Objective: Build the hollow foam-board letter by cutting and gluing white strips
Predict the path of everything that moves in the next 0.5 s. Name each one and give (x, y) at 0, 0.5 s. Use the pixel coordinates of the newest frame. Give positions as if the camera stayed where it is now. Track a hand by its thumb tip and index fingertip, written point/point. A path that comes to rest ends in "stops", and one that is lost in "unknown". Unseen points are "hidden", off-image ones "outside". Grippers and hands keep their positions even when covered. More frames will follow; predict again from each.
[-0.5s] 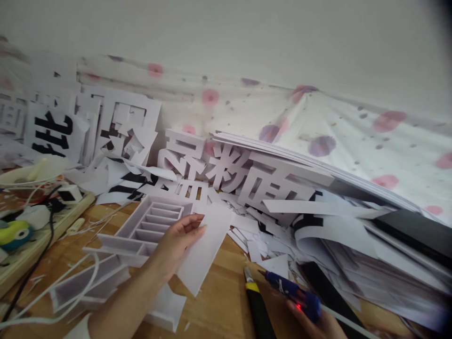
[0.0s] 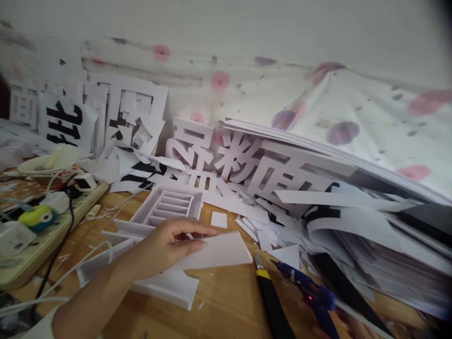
white foam-board strip: (212, 251) (192, 274)
left hand: (205, 242)/(214, 232) (184, 263)/(206, 261)

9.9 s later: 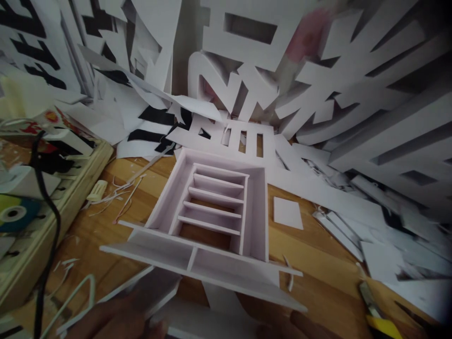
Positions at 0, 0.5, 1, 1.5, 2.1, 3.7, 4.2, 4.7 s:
white foam-board strip: hidden hidden (209, 332) (209, 330) (206, 326) (246, 333) outside (255, 337)

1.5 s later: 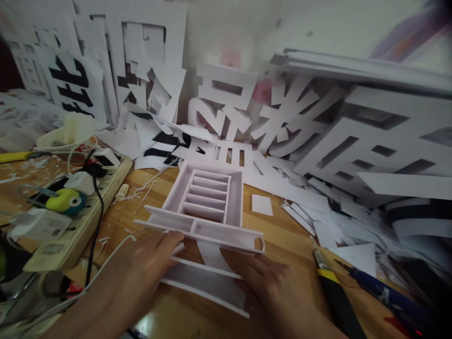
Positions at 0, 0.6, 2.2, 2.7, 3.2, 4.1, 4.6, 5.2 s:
blue hot glue gun: (387, 296) (387, 296) (387, 296) (387, 296) (387, 296) (387, 296) (387, 296) (399, 267)
white foam-board strip: (205, 268) (203, 268) (230, 275) (235, 276) (235, 274) (233, 283) (238, 286) (239, 283)
hollow foam-board letter: (198, 228) (198, 228) (198, 228) (198, 228) (198, 228) (206, 239) stops
left hand: (167, 255)/(186, 242) (160, 264)/(188, 242) (199, 275)/(202, 274) (199, 274)/(205, 271) (200, 274)/(205, 273) (200, 279)/(204, 267) (200, 283)/(203, 271) (207, 284)/(210, 267)
right hand: (242, 275)/(227, 267) (245, 276)/(237, 280) (263, 269)/(267, 277) (286, 279)/(260, 273) (279, 270)/(269, 278) (327, 321)/(309, 303) unknown

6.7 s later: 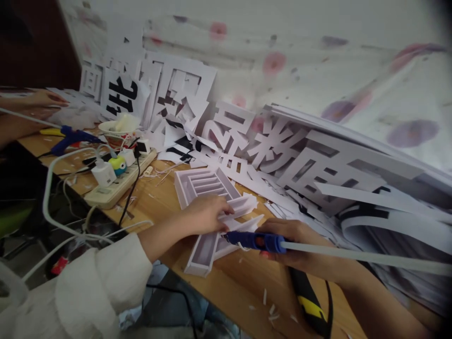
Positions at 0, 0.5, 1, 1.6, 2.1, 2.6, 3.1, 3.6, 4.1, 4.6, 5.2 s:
blue hot glue gun: (256, 242) (252, 239) (248, 237) (245, 236) (243, 240) (242, 239) (241, 237) (242, 239) (251, 243) (246, 244) (246, 241)

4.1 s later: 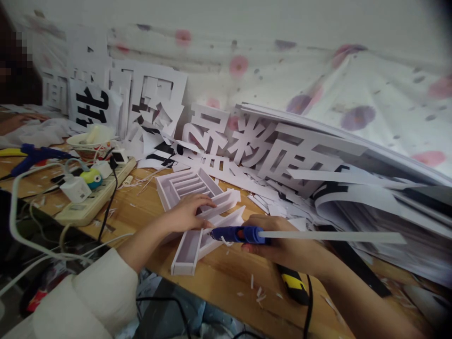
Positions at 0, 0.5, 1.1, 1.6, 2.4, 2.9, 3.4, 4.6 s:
blue hot glue gun: (237, 235) (233, 237) (234, 234) (252, 233) (317, 244) (319, 248) (322, 254) (322, 254)
right hand: (243, 247)/(245, 243) (240, 248)/(239, 245) (238, 244)/(239, 239) (252, 243)/(254, 237) (305, 242)/(304, 240) unknown

